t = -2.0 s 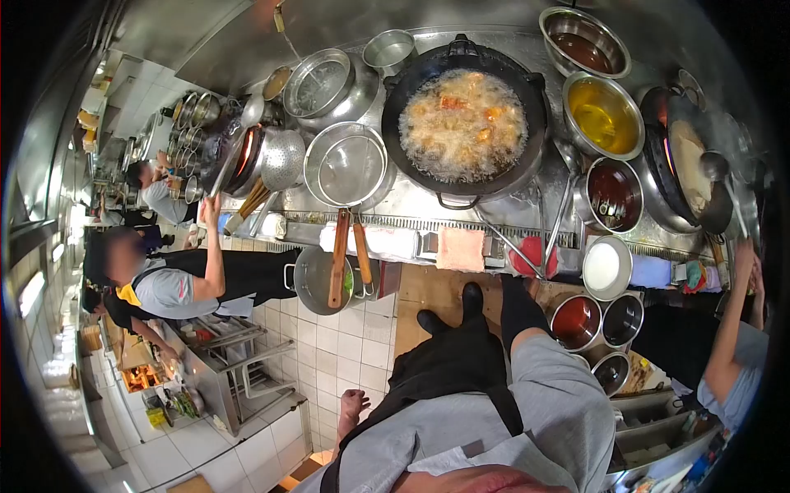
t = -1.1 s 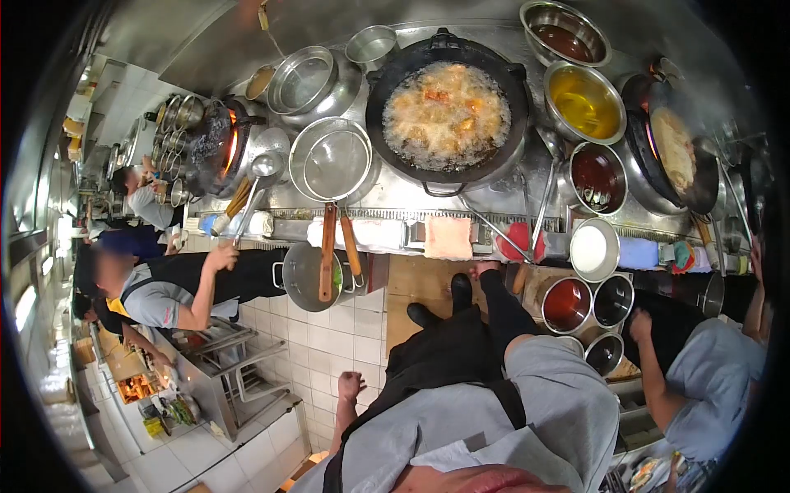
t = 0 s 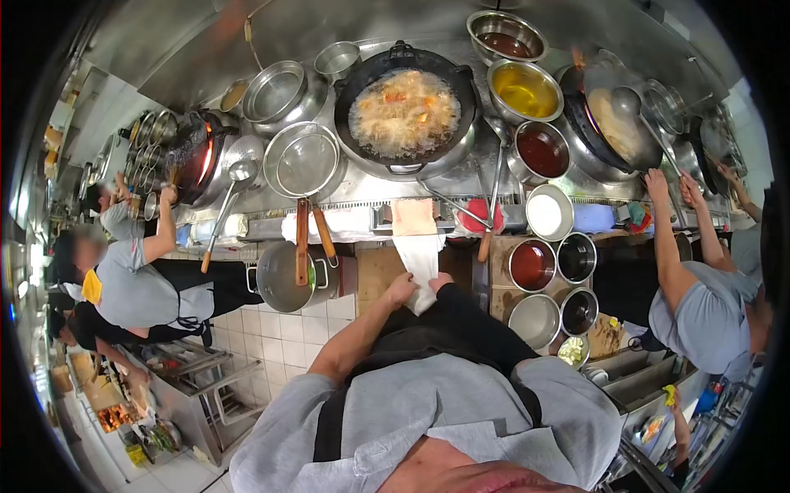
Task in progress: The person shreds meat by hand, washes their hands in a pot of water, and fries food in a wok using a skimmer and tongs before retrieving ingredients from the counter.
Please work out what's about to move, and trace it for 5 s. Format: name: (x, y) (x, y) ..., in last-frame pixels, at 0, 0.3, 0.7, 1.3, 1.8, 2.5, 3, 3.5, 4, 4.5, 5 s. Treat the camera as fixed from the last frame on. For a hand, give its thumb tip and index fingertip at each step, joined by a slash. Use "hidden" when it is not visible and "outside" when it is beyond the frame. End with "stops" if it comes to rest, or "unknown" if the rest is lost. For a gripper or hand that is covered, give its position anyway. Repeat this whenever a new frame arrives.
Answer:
fine mesh skimmer with wooden handle: (306, 164) (306, 164) (306, 164) (306, 164) (306, 164) (306, 164) (306, 164) (303, 161) (392, 93) (389, 109) (396, 113)
left hand: (419, 285)/(417, 278) (410, 284)/(410, 281) (401, 290)/(405, 292) (382, 298)/(381, 297) (314, 365)/(312, 365) (335, 353)/(330, 353) (334, 348)/(333, 347) (318, 346)/(320, 345) (331, 354)/(326, 351) (319, 326)/(321, 325) (335, 351)/(331, 349)
right hand: (429, 278)/(429, 278) (416, 274)/(414, 270) (407, 288)/(404, 285) (399, 306)/(402, 301) (370, 215)/(371, 212) (393, 173)/(395, 174) (365, 262)/(368, 261) (319, 223)/(317, 238) (420, 209)/(426, 195) (424, 208)/(430, 189) (418, 211)/(421, 203)

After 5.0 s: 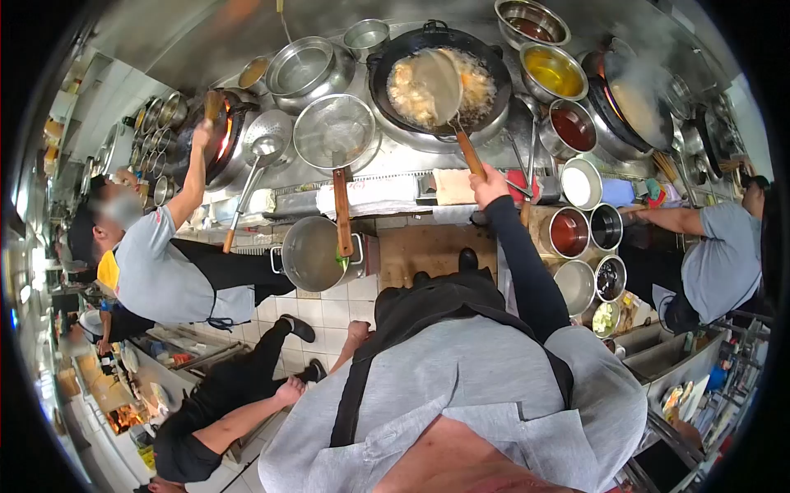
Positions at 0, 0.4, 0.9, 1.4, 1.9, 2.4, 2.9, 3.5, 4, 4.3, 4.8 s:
fine mesh skimmer with wooden handle: (436, 86) (423, 74) (406, 74) (410, 86) (494, 56) (494, 96) (500, 76) (469, 119) (421, 92) (413, 58) (445, 89)
left hand: (372, 329)/(366, 328) (367, 313)/(370, 313) (374, 324)/(373, 323) (366, 312)/(369, 311) (367, 316)/(368, 314) (366, 307)/(368, 306) (369, 322)/(369, 319) (362, 310)/(365, 309) (359, 337)/(355, 333) (347, 315)/(347, 313) (362, 328)/(361, 327)
right hand: (474, 175)/(475, 168) (468, 158)/(468, 154) (463, 158)/(466, 139) (467, 162)/(469, 146) (515, 151)/(520, 137) (508, 168)/(510, 171) (521, 169)/(525, 159) (464, 163)/(460, 169) (428, 186)/(428, 184) (426, 175)/(436, 155) (436, 177)/(438, 174)

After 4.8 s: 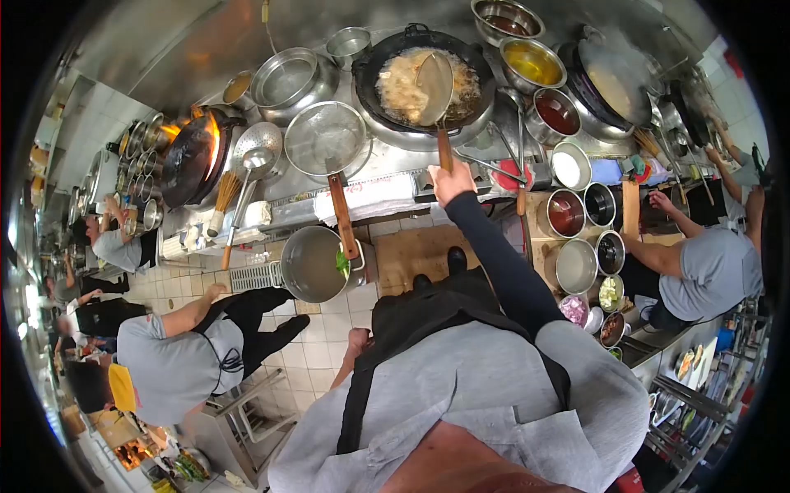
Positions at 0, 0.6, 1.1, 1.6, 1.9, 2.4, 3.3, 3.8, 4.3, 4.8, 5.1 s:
fine mesh skimmer with wooden handle: (433, 88) (418, 91) (439, 39) (401, 52) (357, 66) (331, 140) stops
long metal tongs: (490, 166) (490, 166) (490, 166) (490, 166) (490, 166) (474, 156) (495, 183) (564, 370) (497, 482) outside (557, 439)
small steel bowl of raw meat: hidden hidden hidden hidden hidden hidden hidden (493, 474) (493, 474) (498, 489) (546, 398)
left hand: (371, 333)/(370, 333) (375, 313)/(375, 313) (379, 305)/(379, 305) (375, 312)/(377, 311) (346, 270)/(349, 270) (332, 217)/(349, 221) (390, 224)/(388, 220) (498, 371)/(496, 367) (494, 462)/(491, 460) (506, 482)/(504, 480) (538, 390)/(534, 387)
right hand: (438, 169)/(438, 166) (510, 165)/(507, 145) (521, 111)/(519, 89) (494, 95)/(485, 76) (412, 168)/(417, 148) (487, 165)/(499, 164) (496, 204)/(502, 205) (539, 384)/(542, 378) (469, 480)/(473, 478) (481, 491)/(485, 492) (523, 457)/(531, 455)

